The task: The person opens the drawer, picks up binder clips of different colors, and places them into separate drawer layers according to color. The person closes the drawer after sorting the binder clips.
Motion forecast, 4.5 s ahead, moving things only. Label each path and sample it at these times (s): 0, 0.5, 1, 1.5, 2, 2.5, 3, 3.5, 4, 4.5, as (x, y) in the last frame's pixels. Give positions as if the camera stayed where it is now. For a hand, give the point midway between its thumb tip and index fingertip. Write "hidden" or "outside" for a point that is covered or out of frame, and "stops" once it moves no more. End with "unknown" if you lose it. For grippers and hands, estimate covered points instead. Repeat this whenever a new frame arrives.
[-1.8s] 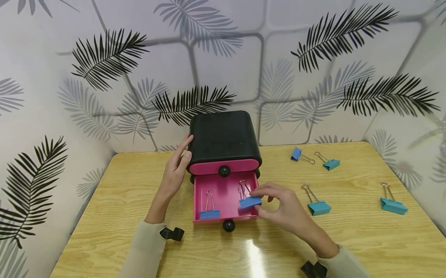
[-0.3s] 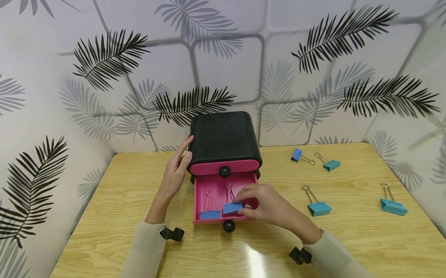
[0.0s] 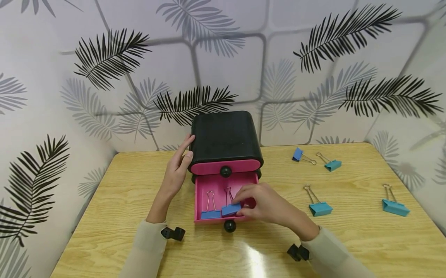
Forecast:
right hand: (235, 203) (234, 205) (234, 206) (235, 208) (240, 201) (252, 196) (259, 187) (273, 172) (281, 164) (289, 154)

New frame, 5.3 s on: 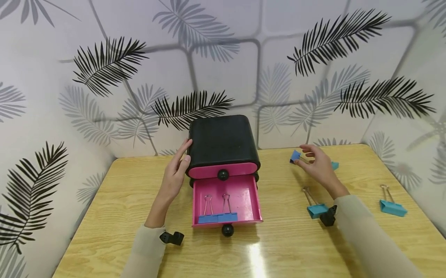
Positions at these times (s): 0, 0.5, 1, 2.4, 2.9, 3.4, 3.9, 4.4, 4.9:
blue binder clip: (296, 158) (295, 156) (296, 156) (283, 160) (281, 161) (277, 165) (272, 169) (278, 175) (275, 181)
right hand: (293, 152) (291, 154) (289, 155) (276, 158) (273, 160) (270, 162) (266, 167) (270, 171) (268, 178)

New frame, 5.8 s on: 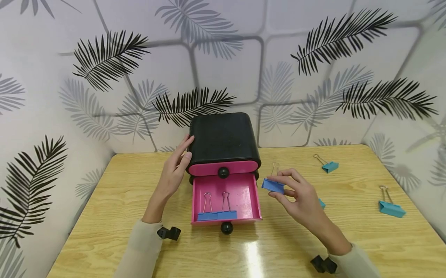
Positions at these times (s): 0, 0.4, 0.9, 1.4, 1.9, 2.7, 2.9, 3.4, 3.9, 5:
blue binder clip: (273, 185) (269, 188) (265, 193) (260, 197) (255, 198) (249, 202) (249, 202) (247, 205) (246, 208) (243, 211)
right hand: (266, 184) (265, 189) (260, 193) (257, 197) (257, 196) (253, 201) (253, 201) (251, 204) (249, 206) (248, 209)

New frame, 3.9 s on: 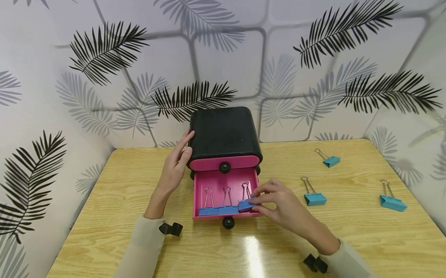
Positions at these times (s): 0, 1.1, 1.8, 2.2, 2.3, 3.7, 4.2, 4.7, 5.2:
right hand: (250, 201) (249, 204) (251, 201) (251, 209) (248, 213) (228, 221) (227, 219) (227, 211) (227, 207)

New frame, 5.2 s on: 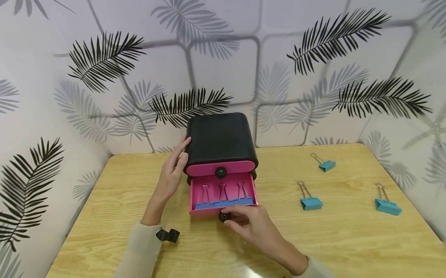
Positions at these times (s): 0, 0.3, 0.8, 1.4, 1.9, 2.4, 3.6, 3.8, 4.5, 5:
pink drawer with black knob: (223, 195) (222, 194) (222, 189) (222, 186) (222, 184) (222, 182) stops
right hand: (224, 212) (223, 206) (222, 196) (223, 190) (224, 186) (224, 183) (224, 182) (226, 183) (228, 191) (225, 191)

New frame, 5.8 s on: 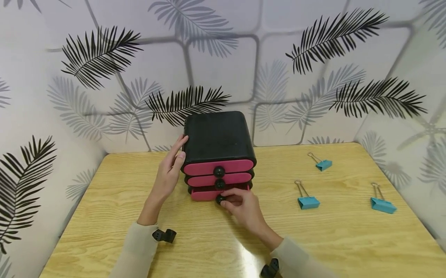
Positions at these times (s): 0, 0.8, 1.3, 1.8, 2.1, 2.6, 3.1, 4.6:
pink drawer with black knob: (220, 194) (220, 201) stops
right hand: (223, 195) (222, 209) (224, 215) (223, 215) (223, 216) (224, 218) (228, 221) (266, 199)

